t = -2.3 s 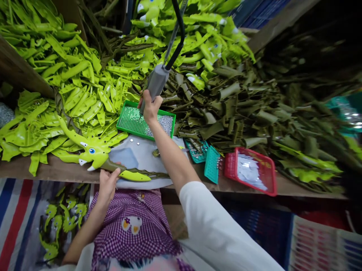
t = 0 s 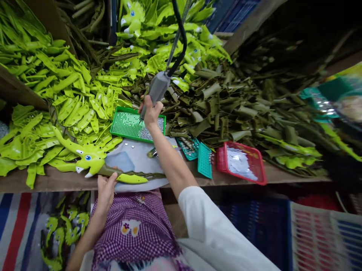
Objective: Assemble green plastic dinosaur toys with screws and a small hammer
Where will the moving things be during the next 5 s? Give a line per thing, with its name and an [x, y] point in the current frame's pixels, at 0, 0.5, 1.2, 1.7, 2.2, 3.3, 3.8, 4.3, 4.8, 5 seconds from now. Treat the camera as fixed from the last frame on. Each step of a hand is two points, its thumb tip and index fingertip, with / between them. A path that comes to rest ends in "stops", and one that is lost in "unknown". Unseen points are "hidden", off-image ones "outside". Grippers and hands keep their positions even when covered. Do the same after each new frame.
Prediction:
grey electric screwdriver: [156, 91] [156, 96] [193, 182] [173, 185] [174, 173] [31, 52] stops
green dinosaur toy with blue eyes: [91, 160] [91, 160] [91, 160] [91, 161] [93, 162] [100, 230] [88, 227] [83, 228] [91, 221] [99, 220]
small hammer with black handle: [154, 154] [154, 154] [154, 154] [154, 154] [154, 154] [154, 154] [165, 190] [147, 190] [157, 177] [153, 175]
left hand: [116, 173]/[108, 167] [116, 172]/[108, 166] [118, 174]/[111, 169] [118, 175]/[110, 169] [118, 175]/[110, 169] [97, 220]/[93, 210] [84, 215]/[84, 209] [78, 216]/[76, 208] [89, 208]/[93, 207] [91, 209]/[93, 206]
right hand: [147, 96]/[141, 101] [146, 99]/[140, 103] [184, 205]/[161, 180] [158, 205]/[145, 180] [153, 187]/[146, 169] [156, 186]/[156, 179] [166, 194]/[162, 190] [146, 195]/[142, 188] [161, 194]/[149, 181] [153, 191]/[145, 178]

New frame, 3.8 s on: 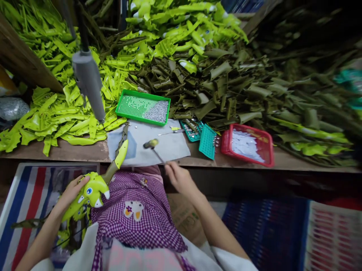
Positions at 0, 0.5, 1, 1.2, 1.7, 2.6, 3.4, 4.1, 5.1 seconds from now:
green dinosaur toy with blue eyes: [93, 189] [89, 190] [96, 186] [103, 186] [102, 186] [120, 178] [108, 191] [107, 178] [136, 161]
small hammer with black handle: [165, 163] [147, 163] [153, 138] [150, 140] [152, 166] [144, 175] [163, 148] [166, 150] [166, 150]
left hand: [90, 177]/[91, 177] [85, 178]/[84, 176] [95, 175]/[98, 177] [96, 175]/[98, 176] [96, 177]/[94, 179] [112, 170]/[112, 171] [106, 179]/[110, 177] [104, 189]/[103, 178] [131, 173]/[125, 155]
right hand: [165, 165]/[162, 164] [145, 165]/[142, 161] [153, 147]/[145, 140] [148, 149]/[142, 141] [151, 170]/[147, 164] [142, 177]/[139, 173] [161, 149]/[163, 148] [137, 171]/[134, 160] [244, 137]/[250, 141]

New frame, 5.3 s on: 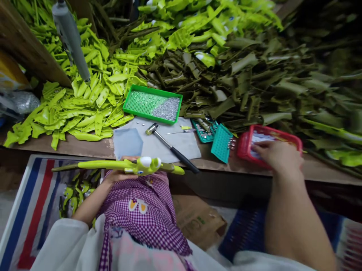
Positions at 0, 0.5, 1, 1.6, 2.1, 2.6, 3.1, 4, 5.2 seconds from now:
green dinosaur toy with blue eyes: [144, 166] [146, 164] [141, 151] [141, 150] [139, 150] [139, 151] [139, 150] [143, 172] [106, 181]
left hand: [135, 178]/[131, 155] [137, 176]/[136, 160] [138, 160]/[134, 145] [139, 156]/[136, 143] [139, 156]/[136, 143] [140, 158]/[138, 145] [140, 156]/[137, 144] [118, 180]/[121, 172] [87, 194]/[83, 191]
right hand: [245, 145]/[252, 145] [261, 136]/[265, 137] [263, 134]/[271, 137] [145, 140]/[143, 140] [143, 139]/[140, 139] [143, 140]/[141, 140] [142, 141]/[140, 141] [154, 175]/[158, 170] [149, 194]/[153, 188]

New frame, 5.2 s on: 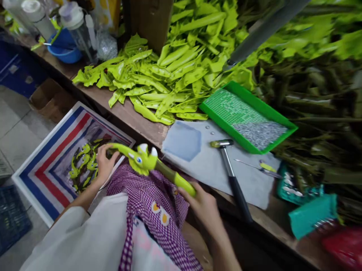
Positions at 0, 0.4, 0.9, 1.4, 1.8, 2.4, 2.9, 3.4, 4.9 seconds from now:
green dinosaur toy with blue eyes: [142, 159] [98, 146] [91, 142] [83, 137] hidden hidden hidden hidden hidden
lime green dinosaur shell half: hidden hidden hidden hidden hidden [102, 66] [107, 53] [187, 145] [193, 142]
left hand: [119, 158]/[116, 153] [118, 150]/[119, 151] unknown
right hand: [183, 199]/[185, 196] [118, 153]/[118, 153] [137, 160]/[137, 157] [134, 159]/[132, 156] [166, 124]/[160, 119] [215, 149]/[203, 146] [182, 147]/[173, 143] [238, 165]/[215, 165] [218, 126]/[213, 127]

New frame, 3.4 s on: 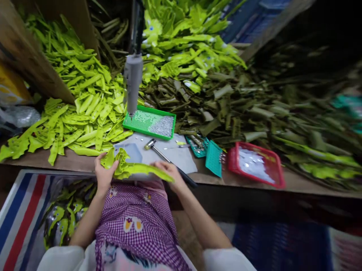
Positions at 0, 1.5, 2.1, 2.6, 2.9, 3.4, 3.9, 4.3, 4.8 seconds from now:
lime green dinosaur shell half: [129, 167] [133, 161] [131, 161] [129, 161] [127, 164] [136, 164] [142, 160] [139, 160] [142, 160]
left hand: [115, 162]/[105, 155] [125, 159]/[114, 153] [125, 161]/[114, 154] [125, 161]/[115, 155] [117, 152]/[110, 145] [153, 158]/[167, 157] [118, 168]/[126, 161] [86, 84]/[87, 80] [111, 78]/[105, 76]
right hand: [160, 164]/[154, 169] [142, 140]/[140, 141] [134, 157]/[133, 155] [129, 159]/[127, 155] [171, 166]/[176, 155] [172, 165]/[172, 160] [140, 172]/[137, 160] stops

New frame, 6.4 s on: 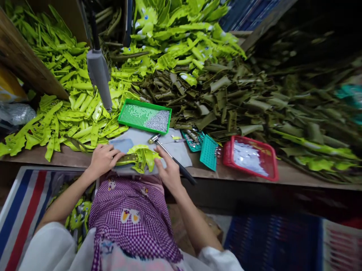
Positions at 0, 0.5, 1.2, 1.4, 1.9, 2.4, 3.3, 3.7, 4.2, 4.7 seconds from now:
long dark olive plastic strip: [93, 151] [98, 157] [100, 154] [102, 156] [104, 153] [108, 152] stops
left hand: [123, 155]/[121, 154] [127, 154]/[126, 153] [130, 154]/[128, 154] [132, 153]/[127, 154] [100, 156]/[91, 153] [105, 160]/[86, 151] [139, 169]/[143, 166] [140, 167]/[142, 166] [139, 166]/[139, 165] [139, 167]/[138, 168]
right hand: [148, 161]/[148, 147] [141, 165]/[136, 154] [140, 164]/[134, 155] [140, 164]/[134, 154] [140, 166]/[135, 155] [152, 177]/[150, 172] [143, 166]/[144, 167] [145, 166]/[144, 166] [143, 166]/[143, 168] [144, 166]/[144, 170]

